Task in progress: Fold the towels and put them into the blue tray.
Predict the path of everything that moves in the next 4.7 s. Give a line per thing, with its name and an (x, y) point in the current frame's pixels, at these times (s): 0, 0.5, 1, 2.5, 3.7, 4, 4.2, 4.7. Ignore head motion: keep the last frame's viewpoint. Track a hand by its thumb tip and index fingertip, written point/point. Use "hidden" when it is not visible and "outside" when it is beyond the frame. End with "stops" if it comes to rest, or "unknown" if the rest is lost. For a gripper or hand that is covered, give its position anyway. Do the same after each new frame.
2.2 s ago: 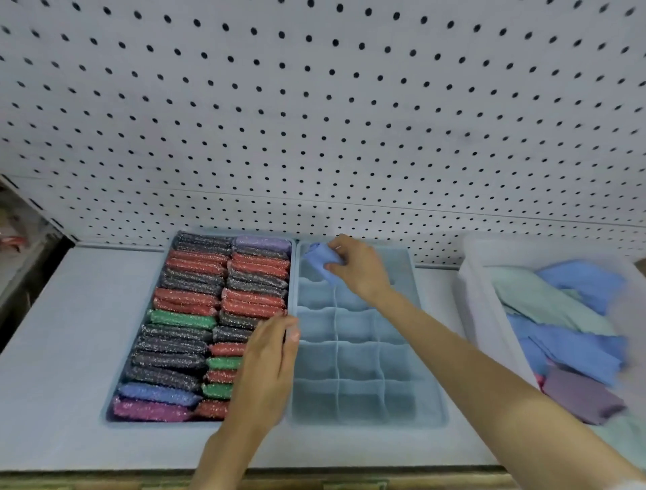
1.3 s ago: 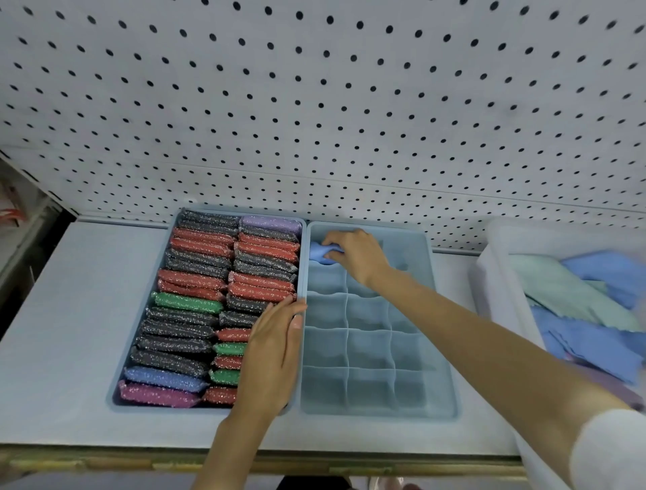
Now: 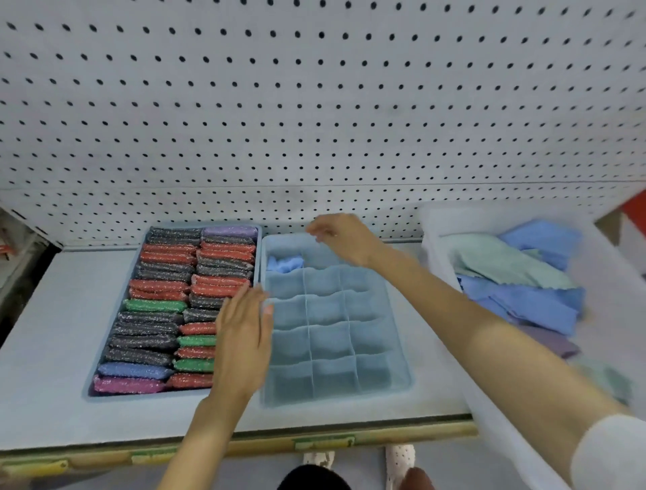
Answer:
mint green towel: (604, 379) (604, 379) (605, 408) outside outside outside outside outside
left hand: (268, 301)/(269, 286) (559, 330)/(530, 313) (568, 337)/(546, 321) outside outside outside outside outside
right hand: (322, 232)/(309, 233) (580, 367)/(567, 351) (575, 383)/(587, 379) outside outside outside outside outside

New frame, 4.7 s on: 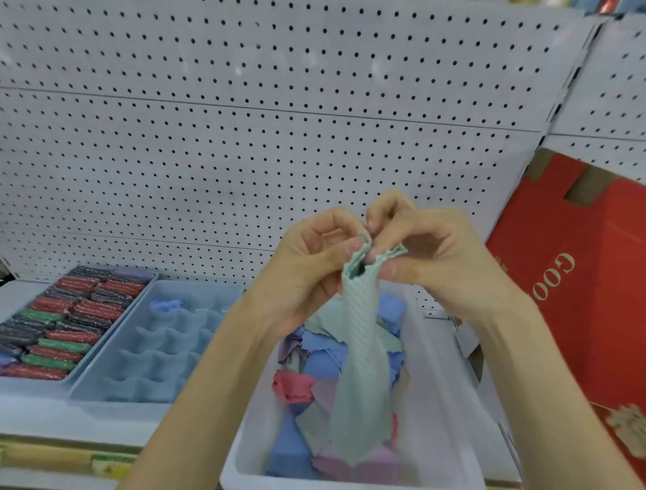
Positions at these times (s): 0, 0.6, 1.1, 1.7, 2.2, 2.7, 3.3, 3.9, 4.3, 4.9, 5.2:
mint green towel: (363, 359) (354, 315) (340, 347) (346, 346) (348, 344) (351, 347) (338, 349) (305, 347) (246, 325) (163, 330) (146, 332)
left hand: (376, 238)/(370, 245) (317, 225)/(394, 247) (340, 293)/(368, 286) (343, 319)/(346, 318) (338, 318)/(339, 293) (356, 319)/(355, 311) (341, 332)/(348, 317) (296, 357)/(301, 347) (232, 345)/(247, 331) (165, 342)/(170, 305) (150, 334)/(153, 323)
right hand: (370, 272)/(370, 258) (369, 221)/(384, 217) (373, 287)/(358, 293) (350, 304)/(352, 318) (352, 312)/(364, 286) (359, 297)/(360, 304) (344, 320)/(345, 308) (314, 351)/(308, 337) (259, 343)/(247, 331) (172, 348)/(174, 311) (156, 331)/(165, 328)

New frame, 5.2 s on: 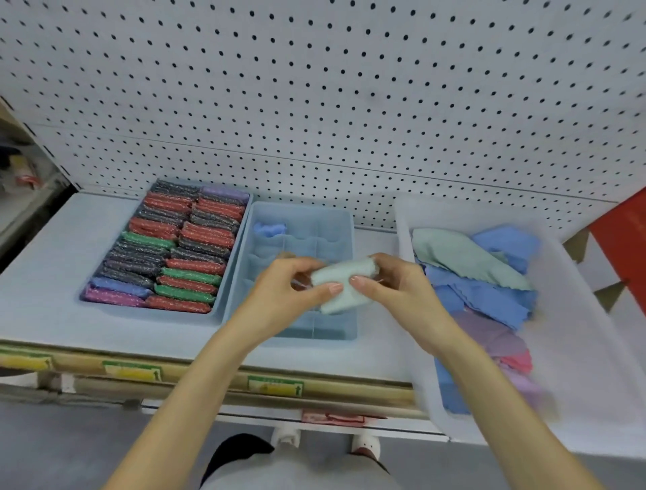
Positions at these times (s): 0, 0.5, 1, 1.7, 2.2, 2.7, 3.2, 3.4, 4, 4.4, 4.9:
mint green towel: (343, 284) (308, 279) (289, 263) (303, 216) (296, 230) (302, 232) stops
lilac towel: (490, 335) (490, 335) (490, 335) (490, 335) (490, 335) (490, 335) (490, 335) (462, 330) (558, 301) (565, 261) (551, 270)
left hand: (342, 284)/(339, 270) (304, 280)/(301, 265) (284, 259)/(288, 254) (249, 236)/(259, 243) (249, 241)/(257, 251) (258, 233)/(265, 248) (453, 293)/(461, 299) (446, 291)/(461, 296) (609, 278)/(582, 266) (589, 232)/(580, 238) (604, 241)/(553, 244)
right hand: (348, 280)/(351, 276) (317, 261)/(319, 271) (294, 262)/(290, 254) (308, 220)/(306, 212) (301, 231)/(300, 228) (332, 206)/(323, 206) (499, 333)/(493, 315) (469, 352)/(469, 331) (601, 263)/(596, 272) (618, 249)/(634, 244) (593, 251)/(598, 249)

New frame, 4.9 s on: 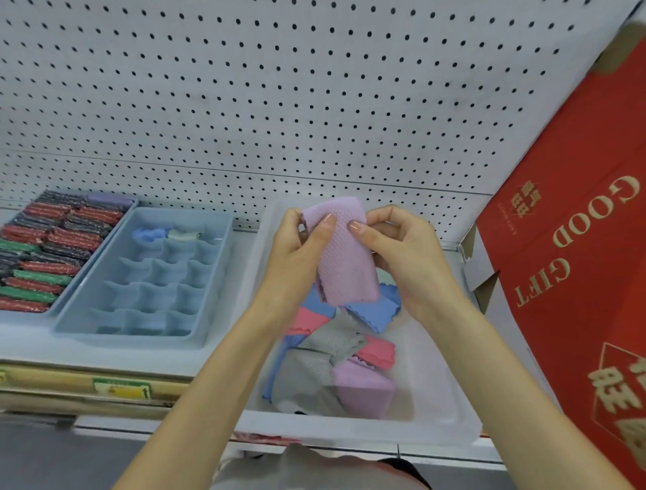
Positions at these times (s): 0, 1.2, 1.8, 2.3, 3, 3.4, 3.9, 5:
lilac towel: (344, 253) (339, 302) (321, 294) (325, 288) (322, 286) (325, 283) (333, 278) (185, 253)
left hand: (340, 214)/(326, 224) (325, 259)/(346, 265) (317, 257)/(332, 250) (321, 249)/(325, 243) (323, 250)/(337, 248) (320, 245)/(334, 241) (325, 280)/(310, 241) (169, 235)/(183, 238)
right hand: (349, 227)/(359, 225) (334, 284)/(323, 275) (334, 295)/(351, 302) (336, 289)/(354, 295) (333, 290)/(334, 294) (329, 283)/(348, 285) (337, 284)/(341, 266) (185, 250)/(194, 235)

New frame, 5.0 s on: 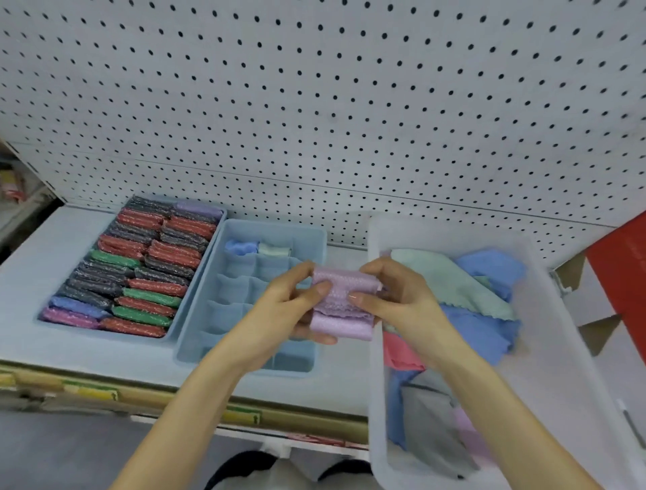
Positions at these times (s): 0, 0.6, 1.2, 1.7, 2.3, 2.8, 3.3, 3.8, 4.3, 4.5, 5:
lilac towel: (344, 303) (264, 282) (264, 298) (255, 329) (249, 343) (251, 365) (254, 334) (261, 313) (267, 301) (281, 261) (300, 245)
left hand: (330, 284)/(335, 283) (253, 266)/(268, 273) (264, 283)/(268, 272) (254, 323)/(275, 293) (238, 299)/(274, 318) (254, 344)/(268, 335) (253, 317)/(255, 315) (244, 283)/(279, 311) (262, 291)/(274, 295) (245, 258)/(245, 275) (221, 256)/(228, 271)
right hand: (346, 300)/(356, 285) (282, 291)/(274, 274) (287, 283)/(291, 293) (269, 302)/(270, 301) (260, 321)/(282, 305) (259, 327)/(270, 311) (272, 322)/(279, 309) (287, 328)/(258, 311) (268, 308)/(267, 295) (287, 269)/(289, 260) (317, 250)/(306, 244)

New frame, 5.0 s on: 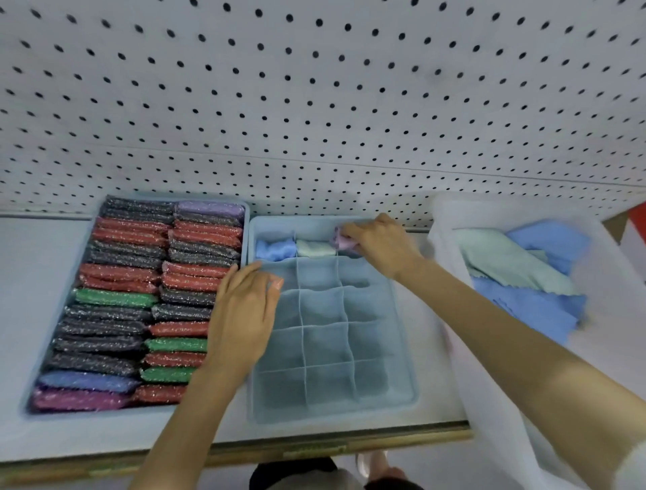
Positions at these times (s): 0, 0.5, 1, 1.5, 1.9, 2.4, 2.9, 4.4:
lilac towel: (346, 239) (346, 244) (351, 251) (358, 255) stops
gray towel: (534, 380) (534, 380) (534, 380) (534, 380) (534, 380) (549, 410) outside outside
left hand: (274, 278)/(273, 288) (274, 280)/(267, 299) (274, 280)/(265, 303) (368, 271)/(371, 282) (551, 333)/(523, 337) (581, 335)/(567, 327) outside outside
right hand: (368, 243)/(352, 236) (361, 243)/(366, 245) (345, 249)/(348, 255) (454, 237)/(440, 230) (558, 366)/(553, 350) (555, 349)/(567, 352) outside outside

